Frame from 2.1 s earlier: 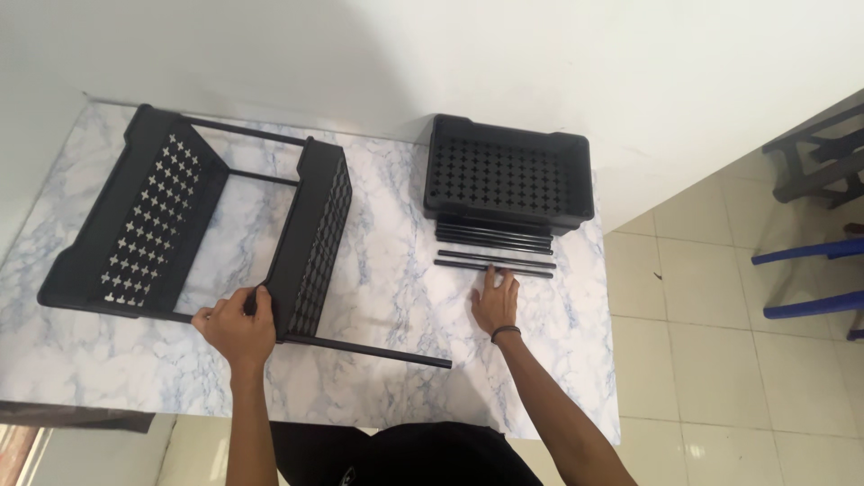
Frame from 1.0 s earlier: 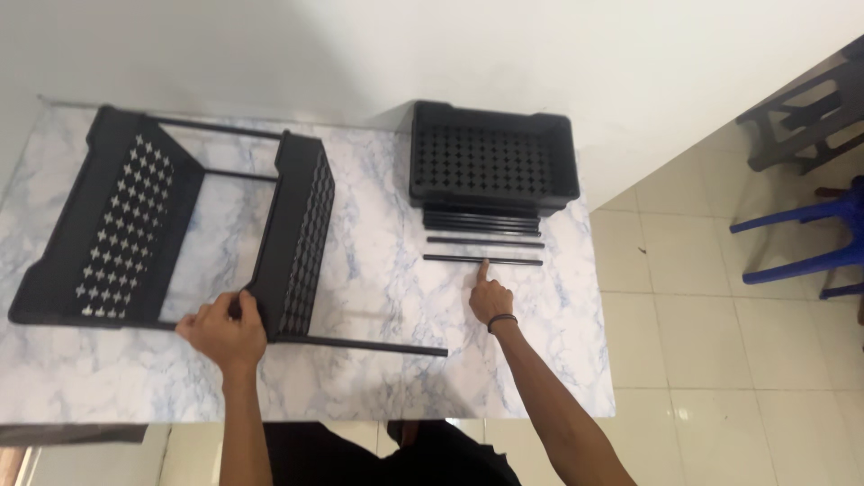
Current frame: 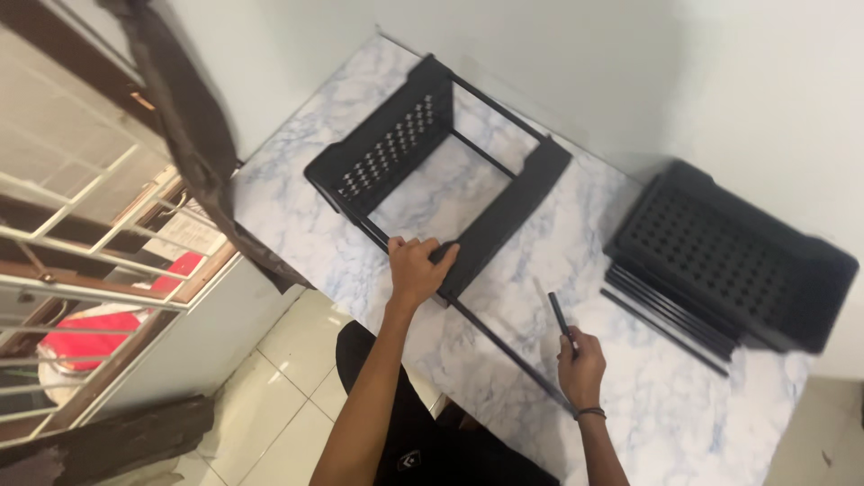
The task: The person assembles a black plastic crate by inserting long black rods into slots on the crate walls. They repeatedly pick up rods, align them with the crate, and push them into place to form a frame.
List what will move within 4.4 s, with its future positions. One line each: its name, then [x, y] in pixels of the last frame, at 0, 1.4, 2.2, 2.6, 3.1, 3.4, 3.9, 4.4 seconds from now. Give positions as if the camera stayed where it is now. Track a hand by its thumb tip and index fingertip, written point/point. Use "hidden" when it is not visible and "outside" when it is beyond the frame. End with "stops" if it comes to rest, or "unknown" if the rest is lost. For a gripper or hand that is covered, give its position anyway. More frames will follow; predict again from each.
black plastic basket rack frame: [497, 220] [464, 248] [475, 256] [502, 241] [541, 221] [533, 217] [555, 210] [544, 209]
long black rod: [572, 344] [556, 360] [578, 388] [608, 402] [619, 382] [625, 371] [607, 332] [624, 330]
left hand: [455, 248]/[436, 254] [464, 245]/[444, 210] [442, 255]/[424, 270] [560, 133]/[520, 155] [607, 127]/[575, 142] [602, 133]/[569, 143] [537, 202]/[526, 178] [528, 194]/[514, 208]
right hand: [564, 338]/[568, 329] [536, 324]/[532, 311] [566, 357]/[567, 344] [602, 363]/[603, 352] [611, 357]/[613, 342] [615, 351]/[622, 338] [575, 305]/[585, 291] [575, 294]/[585, 284]

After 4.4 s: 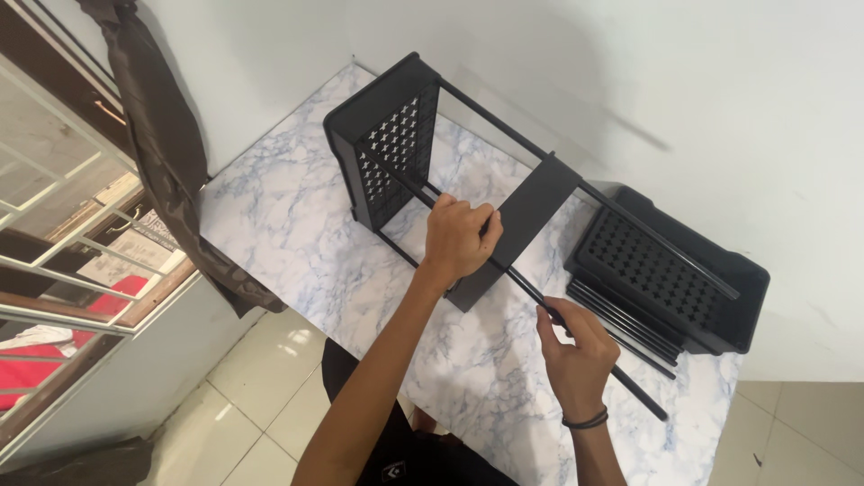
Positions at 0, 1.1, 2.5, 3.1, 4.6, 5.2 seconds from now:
black plastic basket rack frame: [513, 227] [484, 212] [468, 203] [462, 205] [389, 176] [388, 174]
long black rod: [585, 342] [577, 314] [568, 308] [561, 300] [491, 234] [491, 236]
left hand: [498, 212]/[485, 225] [456, 220]/[448, 239] [434, 211]/[433, 226] [435, 209]/[434, 223] [360, 170]/[360, 184] [357, 170]/[359, 184]
right hand: [541, 308]/[550, 298] [498, 294]/[502, 278] [470, 269]/[474, 256] [469, 261]/[471, 256] [398, 217]/[401, 209] [397, 217]/[403, 209]

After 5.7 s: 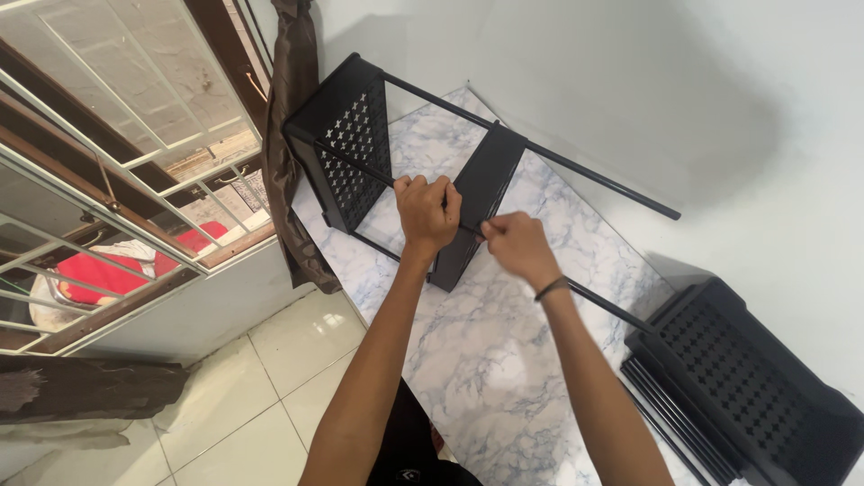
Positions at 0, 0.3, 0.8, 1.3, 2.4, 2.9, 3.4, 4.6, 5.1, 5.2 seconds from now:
black plastic basket rack frame: [479, 196] [480, 192] [479, 193] [479, 192] [482, 190] [481, 191] [481, 190] [502, 206] [525, 218] [526, 219]
long black rod: [567, 282] [563, 279] [565, 280] [563, 276] [566, 277] [561, 281] [560, 279] [576, 306] [593, 329] [592, 329]
left hand: [454, 185]/[450, 199] [453, 183]/[451, 195] [453, 185]/[451, 196] [452, 186]/[450, 198] [451, 185]/[451, 199] [452, 186]/[450, 199] [452, 186]/[450, 198] [488, 194]/[475, 202] [508, 207]/[491, 223] [507, 208]/[492, 223]
right hand: [485, 221]/[483, 233] [480, 233]/[487, 225] [485, 228]/[486, 239] [476, 236]/[482, 230] [481, 224]/[483, 245] [477, 234]/[483, 228] [484, 225]/[479, 249] [495, 252]/[501, 243] [511, 265]/[518, 268] [511, 264]/[515, 272]

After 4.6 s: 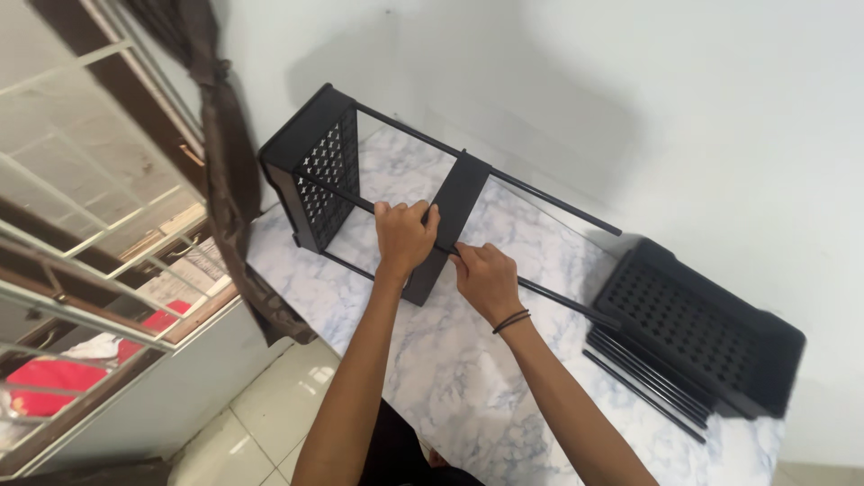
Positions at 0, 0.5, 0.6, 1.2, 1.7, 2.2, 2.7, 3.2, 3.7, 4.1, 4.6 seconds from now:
black plastic basket rack frame: [451, 213] [473, 219] [474, 219] [476, 223] [474, 222] [474, 223] [473, 222] [472, 222] [470, 223] [470, 223] [466, 217]
long black rod: [536, 289] [555, 306] [554, 307] [560, 308] [562, 303] [578, 308] [566, 301] [571, 308] [567, 307] [564, 305] [555, 300]
left hand: [435, 205]/[426, 215] [455, 213]/[444, 230] [455, 213]/[445, 230] [458, 218]/[446, 240] [454, 218]/[449, 233] [453, 221]/[446, 239] [453, 221]/[447, 239] [451, 222]/[446, 240] [449, 224]/[445, 242] [450, 225]/[445, 243] [432, 227]/[425, 227]
right hand: [453, 256]/[457, 247] [470, 264]/[477, 266] [470, 264]/[476, 270] [475, 261]/[483, 280] [494, 281]/[501, 264] [497, 273]/[496, 270] [477, 274]/[486, 261] [484, 265]/[489, 281] [479, 272]/[485, 274] [478, 271]/[486, 269] [474, 270]/[484, 265]

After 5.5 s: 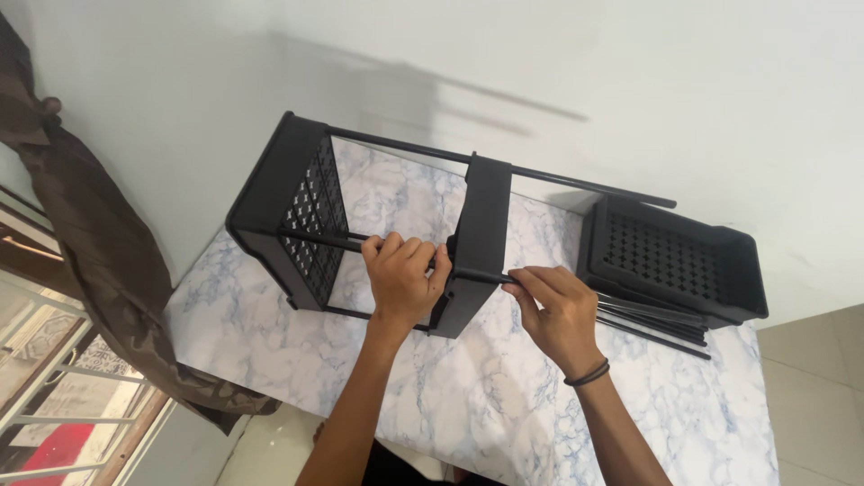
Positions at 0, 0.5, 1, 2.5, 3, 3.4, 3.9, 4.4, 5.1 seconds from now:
black plastic basket rack frame: [477, 236] [472, 232] [477, 235] [476, 233] [466, 231] [455, 229] stops
long black rod: [601, 298] [593, 294] [599, 309] [600, 308] [584, 310] [571, 308] [564, 282] [567, 304] [563, 308]
left hand: [443, 243]/[431, 263] [444, 244]/[431, 265] [441, 247]/[427, 273] [443, 251]/[429, 274] [454, 246]/[432, 219] [431, 249]/[424, 244] [429, 244]/[429, 258] [434, 238]/[435, 254] [433, 247]/[427, 260]
right hand: [505, 284]/[515, 273] [505, 280]/[512, 276] [505, 284]/[506, 285] [505, 290]/[506, 301] [486, 298]/[488, 286] [469, 291]/[471, 279] [461, 274]/[469, 285] [470, 288]/[477, 278] [470, 292]/[476, 280]

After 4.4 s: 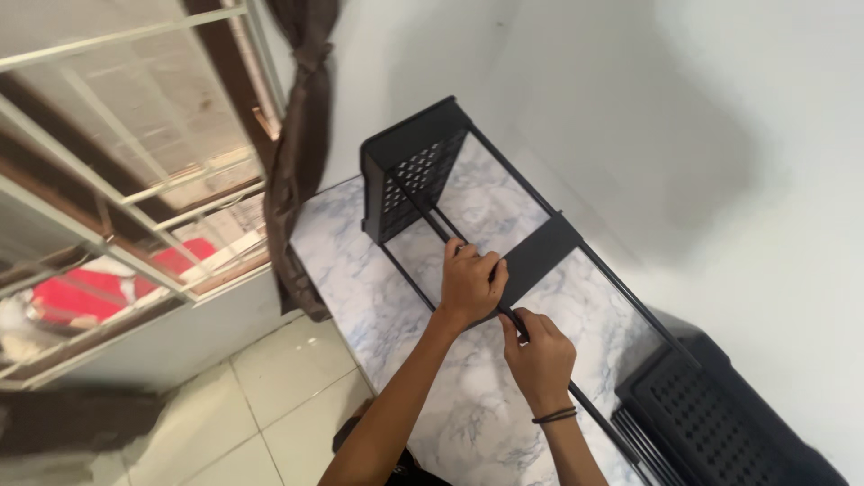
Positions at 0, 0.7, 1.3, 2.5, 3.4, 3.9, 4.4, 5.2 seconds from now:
black plastic basket rack frame: [529, 263] [524, 259] [549, 302] [553, 256] [566, 242] [567, 238] [560, 236] [554, 218]
long black rod: [572, 387] [564, 384] [586, 437] [584, 372] [588, 364] [590, 362] [587, 345] [584, 328]
left hand: [503, 260]/[496, 273] [497, 266]/[486, 273] [527, 303]/[513, 304] [529, 253]/[520, 258] [540, 237]/[536, 243] [542, 230]/[533, 239] [539, 216]/[532, 225] [536, 209]/[529, 218]
right hand: [504, 317]/[515, 314] [500, 318]/[511, 312] [532, 357]/[527, 363] [526, 300]/[533, 298] [543, 286]/[539, 296] [548, 287]/[539, 295] [537, 272]/[546, 270] [533, 258]/[545, 254]

